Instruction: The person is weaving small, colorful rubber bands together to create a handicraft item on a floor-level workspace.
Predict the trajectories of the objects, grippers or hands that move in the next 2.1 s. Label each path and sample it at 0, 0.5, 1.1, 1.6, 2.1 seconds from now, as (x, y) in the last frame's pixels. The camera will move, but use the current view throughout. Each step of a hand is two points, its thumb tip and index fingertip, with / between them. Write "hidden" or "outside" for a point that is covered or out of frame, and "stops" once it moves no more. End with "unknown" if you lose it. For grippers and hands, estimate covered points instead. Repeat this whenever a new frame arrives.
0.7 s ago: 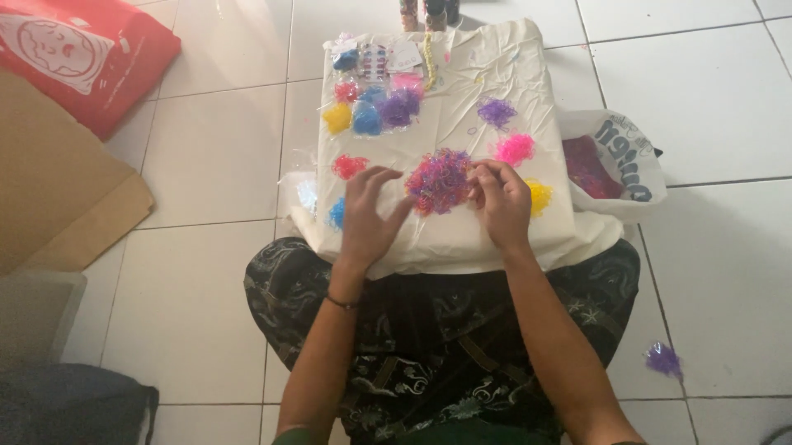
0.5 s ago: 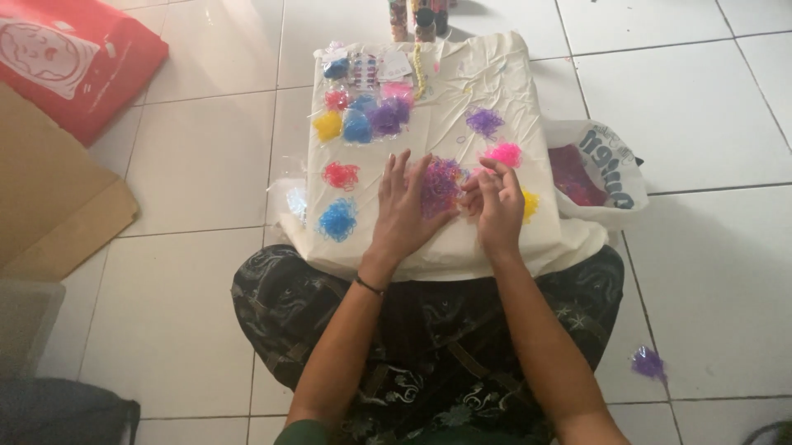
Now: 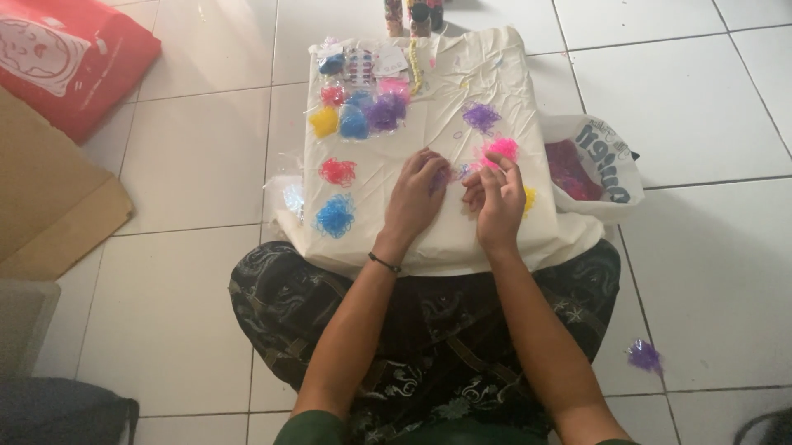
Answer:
mixed purple and pink rubber band pile: (434, 178) (425, 173) (417, 174) stops
left hand: (446, 178)/(450, 167) (427, 178)/(426, 147) (424, 163)/(417, 146) (401, 155)/(414, 142) (405, 154)/(417, 141)
right hand: (487, 169)/(489, 155) (483, 173)/(475, 167) (469, 166)/(460, 159) (460, 166)/(459, 160) (469, 172)/(473, 170)

